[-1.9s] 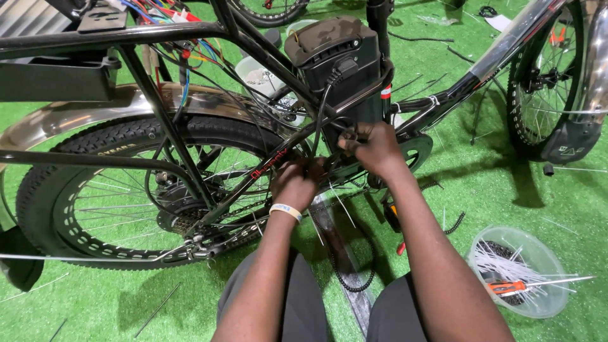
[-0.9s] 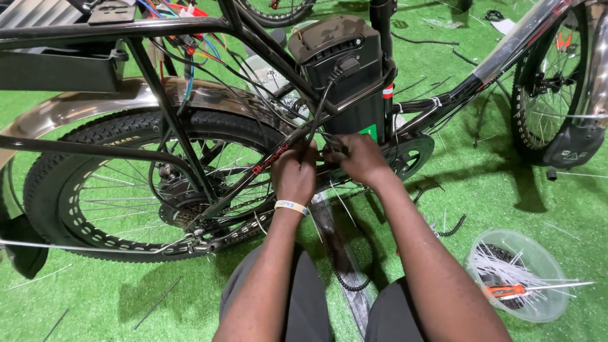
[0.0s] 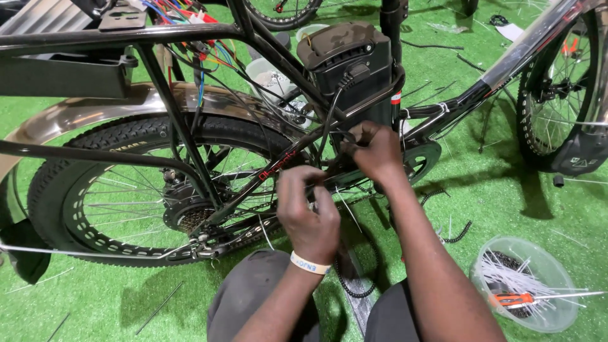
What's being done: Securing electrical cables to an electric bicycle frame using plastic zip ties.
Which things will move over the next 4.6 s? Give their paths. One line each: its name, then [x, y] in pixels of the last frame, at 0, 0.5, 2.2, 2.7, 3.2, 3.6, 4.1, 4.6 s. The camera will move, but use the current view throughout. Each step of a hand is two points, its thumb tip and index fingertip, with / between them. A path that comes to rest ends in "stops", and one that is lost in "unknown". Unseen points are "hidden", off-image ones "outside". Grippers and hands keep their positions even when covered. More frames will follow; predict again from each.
bundle of black cables: [348, 137] [346, 133] [330, 170] [319, 171] [314, 177] [304, 178] [303, 172] [298, 175]
left hand: [316, 189]/[325, 174] [363, 188]/[336, 176] [344, 167]/[341, 161] [341, 168]/[337, 161] [322, 182]/[312, 177] [320, 177]/[307, 177] [309, 187]/[310, 180] [303, 193]/[303, 185]
right hand: [345, 148]/[347, 141] [339, 145]/[340, 132] [333, 205]/[330, 205] [337, 208]/[329, 208] [345, 198]/[341, 196] [379, 180]/[380, 179] [303, 169]/[307, 163] [282, 189]/[278, 177]

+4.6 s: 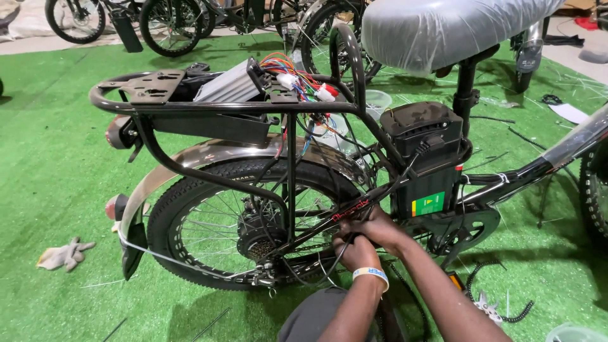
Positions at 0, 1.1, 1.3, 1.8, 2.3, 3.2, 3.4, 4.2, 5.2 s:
bundle of black cables: [357, 219] [393, 210] [396, 208] [394, 210] [390, 208] [397, 201] [406, 199] hidden [401, 199]
black battery power plug with cord: [430, 143] [430, 143] [430, 143] [430, 143] [430, 143] [430, 143] [430, 143] [420, 139] [422, 133]
left hand: [358, 236]/[358, 228] [389, 231]/[391, 218] [381, 226]/[377, 225] [384, 226]/[376, 226] [371, 217]/[369, 222] [384, 230]/[366, 225] [386, 251]/[353, 232] [422, 170]/[409, 159] [425, 157]/[421, 154]
right hand: [343, 229]/[341, 218] [388, 199]/[394, 200] [395, 199]/[408, 206] [394, 223]/[395, 197] [386, 225]/[391, 204] [390, 208]/[388, 200] [401, 206]/[397, 197] [407, 206]/[400, 200] [405, 205]/[402, 204]

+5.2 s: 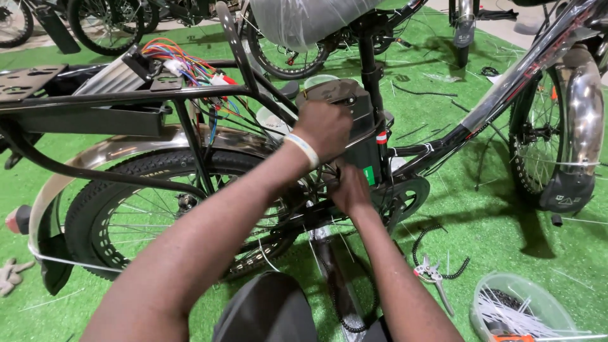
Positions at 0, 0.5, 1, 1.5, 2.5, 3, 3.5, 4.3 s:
bundle of black cables: [330, 176] [330, 180] [330, 181] [340, 178] [340, 176] [345, 172] [340, 165] [329, 172]
black battery power plug with cord: [340, 109] [370, 238] [353, 268] hidden hidden hidden hidden hidden
left hand: [341, 133]/[338, 130] [355, 251]/[356, 235] [296, 220]/[291, 206] [287, 235]/[287, 228] [294, 210]/[286, 228] [320, 254]/[312, 252] [309, 232]/[306, 232] [276, 202]/[263, 192]
right hand: [333, 182]/[332, 180] [335, 200]/[331, 182] [342, 194]/[324, 182] [333, 194]/[328, 179] [340, 189]/[332, 180] [346, 167]/[344, 167] [338, 165]/[338, 175] [334, 176]/[337, 179]

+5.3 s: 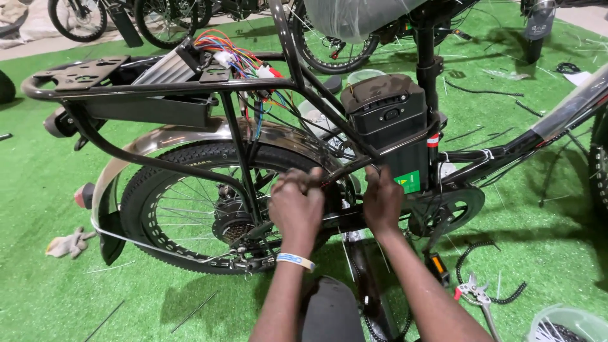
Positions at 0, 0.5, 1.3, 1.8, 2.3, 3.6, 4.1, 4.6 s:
bundle of black cables: [371, 175] [367, 174] [352, 175] [355, 171] [352, 174] [346, 185] [348, 186] [341, 176]
left hand: [320, 174]/[310, 185] [310, 189]/[314, 201] [327, 159]/[326, 149] [323, 163]/[328, 138] [340, 163]/[334, 151] [317, 124]/[308, 110] [313, 130]/[308, 125] [313, 144]/[313, 125]
right hand: [369, 172]/[370, 181] [362, 168]/[363, 176] [341, 161]/[337, 169] [350, 163]/[341, 164] [349, 169]/[347, 175] [339, 194]/[353, 182] [351, 196]/[357, 192] [350, 181]/[352, 187]

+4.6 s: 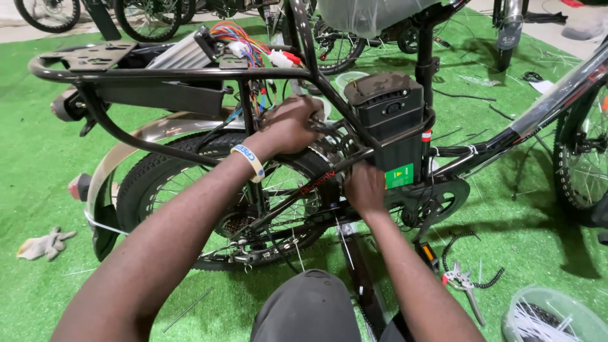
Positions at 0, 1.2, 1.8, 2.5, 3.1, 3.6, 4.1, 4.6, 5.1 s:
bundle of black cables: [344, 166] [355, 170] [363, 170] [366, 180] [367, 179] [359, 174] [353, 175] [352, 175] [358, 177]
white plastic zip tie: hidden hidden hidden hidden hidden hidden [565, 290] [428, 180] [383, 184]
left hand: [321, 134]/[320, 116] [322, 177]/[333, 147] [363, 195]/[357, 186] [370, 182]/[365, 191] [377, 180]/[365, 181] [371, 182]/[364, 189] [362, 178]/[355, 178] [362, 182]/[359, 185] [367, 185]/[364, 185]
right hand: [351, 172]/[352, 178] [355, 172]/[359, 173] [360, 172]/[363, 160] [394, 181]/[392, 165] [515, 298]/[521, 291] [530, 306]/[530, 306] [567, 292]/[567, 296] [422, 183]/[419, 178] [397, 204]/[391, 201]

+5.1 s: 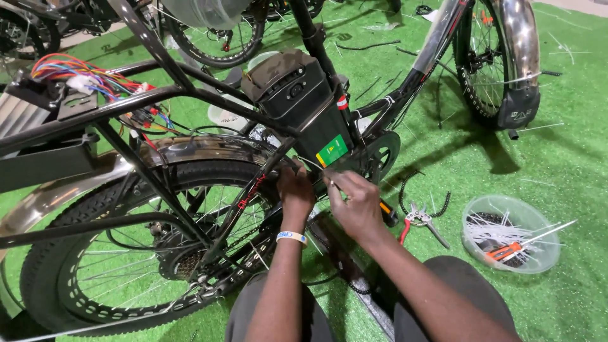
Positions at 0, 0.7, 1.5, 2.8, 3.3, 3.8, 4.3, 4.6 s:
bundle of black cables: [291, 163] [296, 166] [298, 164] [304, 165] [301, 165] [293, 169] stops
white plastic zip tie: [312, 165] [320, 175] [315, 171] [313, 164] [310, 172] [303, 174] stops
left hand: [302, 168]/[301, 169] [306, 164]/[309, 173] [306, 161]/[310, 177] [315, 171]/[309, 174] [309, 174]/[304, 178] [300, 173]/[294, 183] [299, 175]/[293, 176] [298, 176]/[297, 177]
right hand: [331, 180]/[325, 179] [332, 194]/[329, 197] [327, 191]/[321, 192] [321, 163]/[320, 162] [314, 171]/[312, 171] [311, 176]/[304, 173] [306, 183]/[303, 176] [304, 181]/[301, 175]

